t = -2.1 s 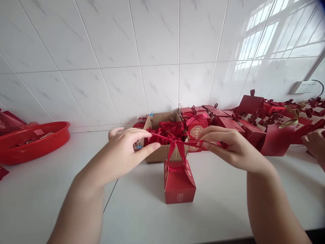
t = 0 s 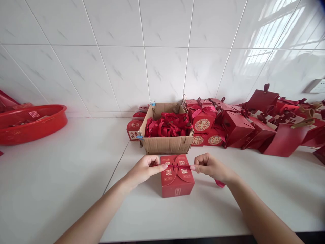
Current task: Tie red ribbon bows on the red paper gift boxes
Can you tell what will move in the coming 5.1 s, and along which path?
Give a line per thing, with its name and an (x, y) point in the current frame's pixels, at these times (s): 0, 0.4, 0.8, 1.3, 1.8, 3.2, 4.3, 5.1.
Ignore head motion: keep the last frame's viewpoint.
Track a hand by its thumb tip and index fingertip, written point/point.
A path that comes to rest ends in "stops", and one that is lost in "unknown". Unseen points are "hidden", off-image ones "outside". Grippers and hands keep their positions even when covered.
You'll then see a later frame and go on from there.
red paper gift box with gold characters on its flaps: (177, 176) (180, 179) (187, 182) (189, 189) (188, 187) (188, 191) (187, 190) (187, 188)
red satin ribbon: (177, 167) (181, 170) (191, 165) (192, 165) (191, 169) (184, 164) stops
left hand: (169, 164)/(155, 169) (170, 167)/(161, 169) (179, 170)/(180, 159) (195, 160)/(194, 161) (176, 167)/(170, 182) (186, 168)/(180, 165) (185, 171)/(186, 172) (182, 167)/(184, 167)
right hand: (190, 169)/(203, 172) (197, 168)/(200, 177) (197, 168)/(190, 166) (190, 168)/(188, 163) (191, 170)/(189, 174) (186, 169)/(185, 178) (190, 163)/(190, 163) (190, 166)/(185, 168)

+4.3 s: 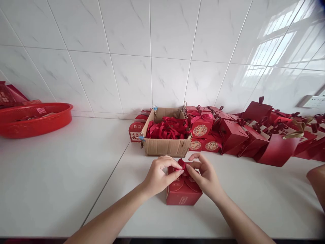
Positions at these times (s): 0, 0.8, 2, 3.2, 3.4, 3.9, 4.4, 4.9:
red satin ribbon: (182, 167) (183, 167) (179, 165) (185, 176) (185, 178) (182, 182) (181, 182) (182, 178)
left hand: (183, 171)/(183, 172) (180, 168)/(181, 168) (181, 171)/(175, 169) (178, 179)/(177, 176) (179, 182)/(181, 178) (178, 171)/(176, 175) (183, 175)/(176, 178) (183, 172)/(175, 174)
right hand: (187, 164)/(187, 164) (187, 167)/(182, 169) (183, 166)/(177, 174) (189, 173)/(183, 168) (190, 173)/(180, 173) (192, 179)/(179, 180) (191, 179)/(178, 184) (197, 173)/(184, 177)

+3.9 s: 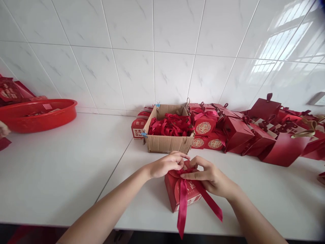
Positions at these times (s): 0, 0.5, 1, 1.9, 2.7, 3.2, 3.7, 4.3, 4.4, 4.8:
red paper gift box with gold characters on its flaps: (183, 189) (182, 189) (183, 188) (183, 185) (183, 186) (182, 186) (183, 186) (182, 186) (182, 186) (179, 184)
left hand: (180, 168)/(177, 171) (185, 171)/(177, 174) (184, 168)/(177, 170) (187, 173)/(175, 167) (189, 174)/(170, 168) (189, 168)/(182, 172) (189, 177)/(169, 170) (188, 173)/(180, 174) (187, 173)/(177, 174) (183, 173)/(170, 170)
right hand: (194, 175)/(180, 177) (193, 176)/(179, 180) (199, 170)/(185, 173) (197, 171)/(191, 174) (199, 172)/(192, 175) (199, 169)/(191, 171) (200, 166)/(193, 170) (197, 161)/(191, 162) (198, 160)/(191, 161) (199, 158)/(192, 161)

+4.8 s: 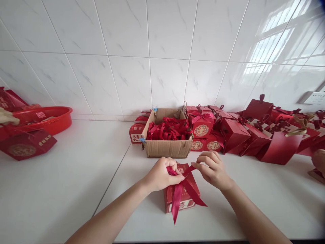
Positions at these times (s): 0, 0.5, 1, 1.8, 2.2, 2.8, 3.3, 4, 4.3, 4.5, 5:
red paper gift box with gold characters on its flaps: (180, 190) (181, 188) (181, 189) (183, 196) (183, 196) (184, 190) (184, 190) (184, 190) (196, 185) (235, 126) (231, 108)
red satin ribbon: (181, 179) (183, 176) (182, 178) (184, 184) (183, 185) (184, 180) (184, 179) (183, 179) (191, 172) (245, 106) (241, 102)
left hand: (184, 179)/(171, 176) (184, 170)/(176, 174) (182, 162)/(179, 173) (183, 169)/(180, 177) (181, 168)/(176, 176) (179, 158)/(181, 169) (178, 156)/(172, 172) (174, 152)/(170, 168) (170, 149)/(176, 155) (174, 154)/(179, 162) (187, 174)/(186, 182)
right hand: (200, 162)/(193, 165) (196, 162)/(192, 159) (189, 171)/(193, 174) (184, 183)/(188, 186) (184, 184)/(191, 187) (193, 165)/(198, 171) (201, 151)/(198, 161) (209, 215)/(181, 160) (219, 197)/(194, 156) (258, 127)/(243, 111) (238, 108)/(246, 110)

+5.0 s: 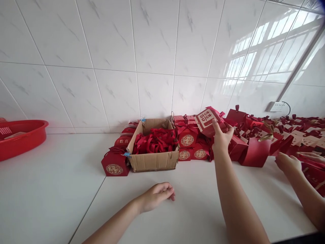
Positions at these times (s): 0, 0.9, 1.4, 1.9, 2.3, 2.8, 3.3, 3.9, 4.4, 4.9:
red paper gift box with gold characters on its flaps: (210, 122) (204, 136) (204, 139) stops
red satin ribbon: (219, 115) (206, 126) (207, 127) (204, 127) stops
red paper gift box with cord handles: (116, 163) (116, 163) (116, 163) (116, 163) (116, 163) (119, 165) (117, 168) (111, 175) (114, 197) (130, 215)
red satin ribbon: hidden hidden hidden hidden hidden hidden hidden (177, 146) (178, 143) (174, 152)
left hand: (175, 189)/(174, 198) (177, 190)/(175, 201) (177, 190)/(176, 201) (177, 190)/(176, 201) (158, 175)/(159, 180) (117, 156)/(109, 155) (109, 161)/(110, 158) (103, 161)/(103, 159) (124, 165)/(122, 171) (138, 177)/(134, 175)
right hand: (217, 121)/(224, 122) (196, 129)/(205, 128) (203, 140)/(202, 142) (206, 131)/(204, 131) (213, 128)/(210, 126) (184, 138)/(181, 136) (176, 148)/(173, 144) (177, 147)/(175, 148) (182, 145)/(180, 146) unknown

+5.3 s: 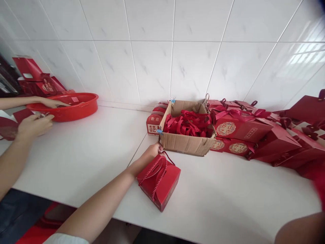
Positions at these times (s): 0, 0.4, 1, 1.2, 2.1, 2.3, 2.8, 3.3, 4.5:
red paper gift box with cord handles: (160, 181) (162, 182) (162, 182) (171, 182) (180, 178) (181, 178) (181, 180) stops
red satin ribbon: (207, 144) (201, 156) (183, 232) (202, 185) (212, 190) (216, 187) (218, 185) (218, 186) (212, 184)

